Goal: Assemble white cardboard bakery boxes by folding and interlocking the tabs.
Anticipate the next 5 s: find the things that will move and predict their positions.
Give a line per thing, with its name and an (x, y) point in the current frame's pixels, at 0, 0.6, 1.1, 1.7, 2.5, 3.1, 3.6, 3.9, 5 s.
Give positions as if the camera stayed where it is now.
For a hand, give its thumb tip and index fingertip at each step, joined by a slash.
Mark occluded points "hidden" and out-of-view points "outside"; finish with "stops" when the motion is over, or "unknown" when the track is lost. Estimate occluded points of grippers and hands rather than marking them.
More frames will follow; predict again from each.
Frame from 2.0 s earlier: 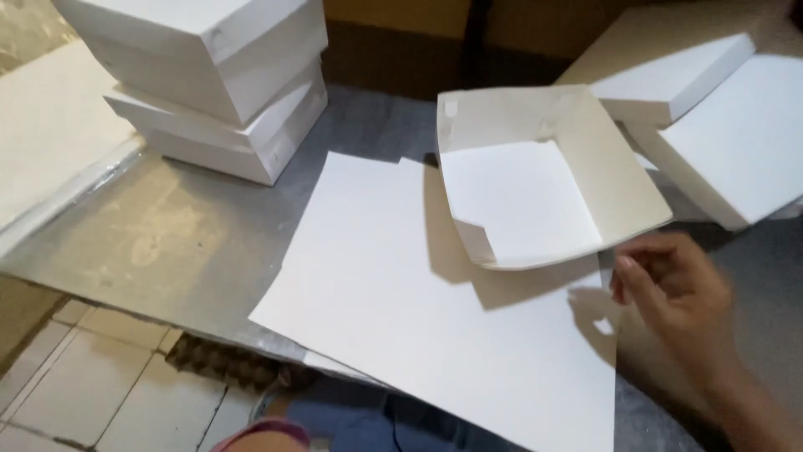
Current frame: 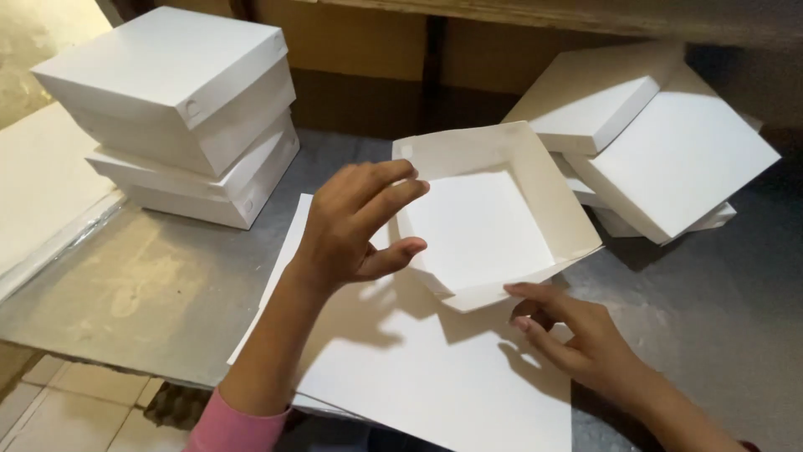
white cardboard box base: (492, 213) (499, 190) (521, 178) (489, 172) (514, 172) (511, 166) (518, 169) (515, 169) (527, 154)
left hand: (431, 242)/(419, 186) (516, 276)/(504, 258) (529, 274)/(524, 256) (516, 264)/(509, 255) (517, 253)/(508, 250) (519, 261)/(513, 255) (519, 270)/(521, 257) (528, 272)/(522, 263) (521, 275)/(524, 260)
right hand: (524, 326)/(512, 283) (574, 262)/(568, 248) (567, 270)/(544, 267) (566, 274)/(554, 268) (565, 280)/(550, 267) (561, 277)/(542, 259) (557, 278)/(551, 264) (566, 274)/(556, 260) (557, 273)/(547, 271)

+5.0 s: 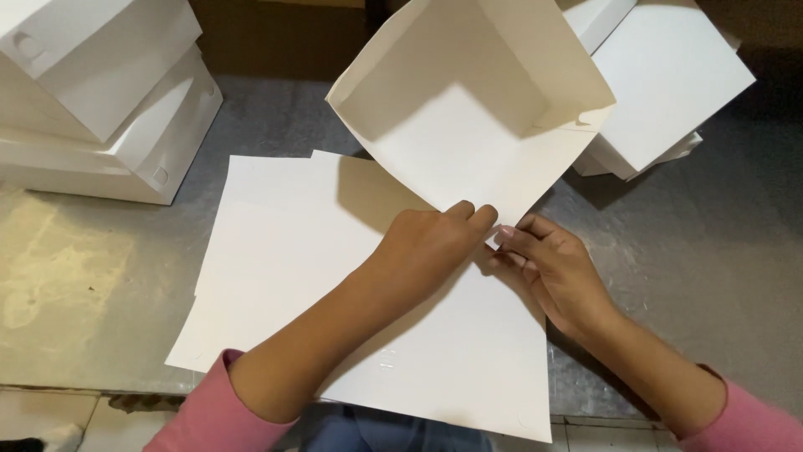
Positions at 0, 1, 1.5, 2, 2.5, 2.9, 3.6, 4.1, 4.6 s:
white cardboard box base: (470, 107) (469, 123) (460, 146) (442, 140) (446, 172) (470, 167) (514, 221) (509, 226) (501, 229)
white cardboard box lid: (668, 85) (668, 85) (668, 85) (721, 83) outside (727, 61) (582, 123) (551, 152) (556, 148)
left hand: (472, 242)/(474, 225) (509, 269)/(520, 216) (435, 215)/(440, 201) (371, 193)/(374, 187) (384, 218)/(357, 193) (404, 212)/(369, 202) (450, 231)/(417, 210) (439, 183)/(435, 129) (433, 182)/(435, 131)
right hand: (509, 234)/(500, 234) (522, 237)/(524, 247) (596, 193)/(640, 116) (786, 141)/(795, 104) outside (802, 153)/(800, 160) (689, 169)/(690, 157) (655, 178)/(677, 169) (659, 184)/(687, 178)

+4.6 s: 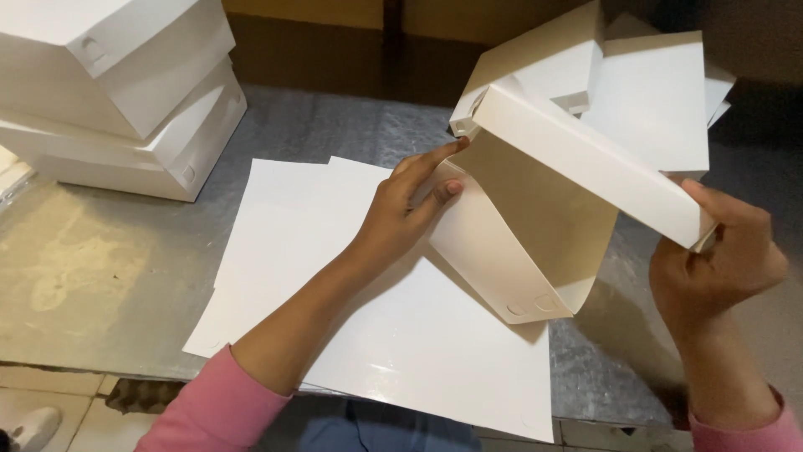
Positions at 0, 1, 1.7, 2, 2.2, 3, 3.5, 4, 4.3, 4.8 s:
white cardboard box base: (524, 232) (493, 249) (496, 272) (598, 238) (629, 239) (613, 198) (610, 192) (596, 187) (581, 182) (553, 180)
white cardboard box lid: (583, 157) (524, 177) (515, 180) (535, 147) (546, 186) (526, 164) (498, 166) (506, 167) (509, 168) (488, 170)
left hand: (463, 188)/(465, 141) (432, 162)/(416, 139) (409, 214)/(418, 141) (444, 260)/(442, 212) (481, 316)/(480, 265) (521, 283)/(508, 165) (522, 260)/(519, 152) (525, 266)/(516, 165) (519, 260)/(513, 167) (505, 231)/(483, 137)
right hand: (672, 194)/(699, 189) (576, 244)/(595, 218) (598, 248)/(610, 210) (675, 195)/(694, 153) (707, 238)/(691, 190) (611, 276)/(677, 220) (575, 266)/(684, 224) (565, 259)/(653, 202) (554, 243)/(627, 177) (621, 227)/(641, 147)

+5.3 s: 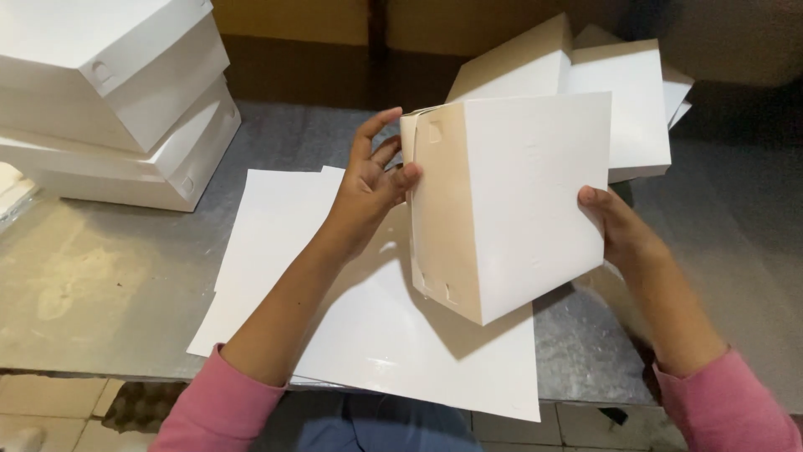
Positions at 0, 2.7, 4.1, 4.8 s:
white cardboard box base: (514, 207) (79, 52) stops
flat white cardboard box blank: (376, 291) (376, 291) hidden (431, 291)
right hand: (580, 193)/(568, 176) (479, 232)/(482, 202) (610, 175)/(534, 160) (474, 253)/(469, 233)

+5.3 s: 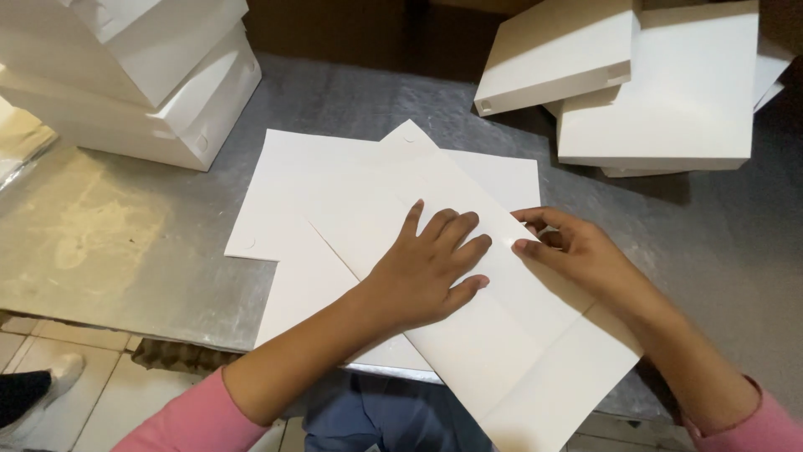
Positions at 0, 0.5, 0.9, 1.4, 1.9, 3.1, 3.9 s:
flat white cardboard box blank: (470, 282) (473, 201) (488, 167) (512, 164) (522, 290) (501, 258) (477, 142)
left hand: (485, 283)/(479, 248) (389, 279)/(373, 238) (349, 53)/(370, 16) (394, 99)/(395, 56) (383, 208)/(445, 204) (348, 165)/(361, 158) (303, 64)/outside
right hand: (517, 246)/(512, 224) (621, 176)/(613, 159) (615, 170)/(617, 145) (634, 170)/(659, 132) (551, 186)/(611, 126) (644, 185)/(633, 160) (643, 168)/(615, 123)

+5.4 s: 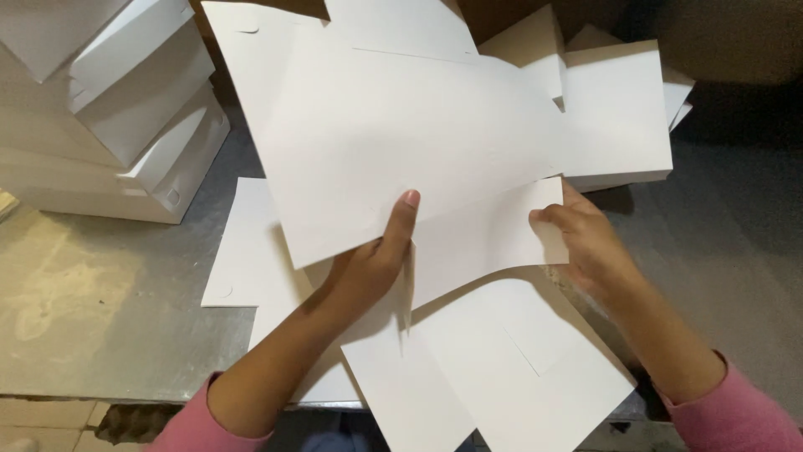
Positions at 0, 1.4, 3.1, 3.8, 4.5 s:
flat white cardboard box blank: (408, 151) (491, 176) (560, 309) (525, 238) (486, 163)
left hand: (415, 197)/(414, 228) (414, 234)/(426, 140) (370, 239)/(402, 215) (482, 31)/(458, 1) (586, 87)/(550, 95)
right hand: (535, 211)/(532, 181) (551, 197)/(582, 138) (766, 126)/(739, 101) (697, 174)/(675, 193) (626, 372)/(578, 197)

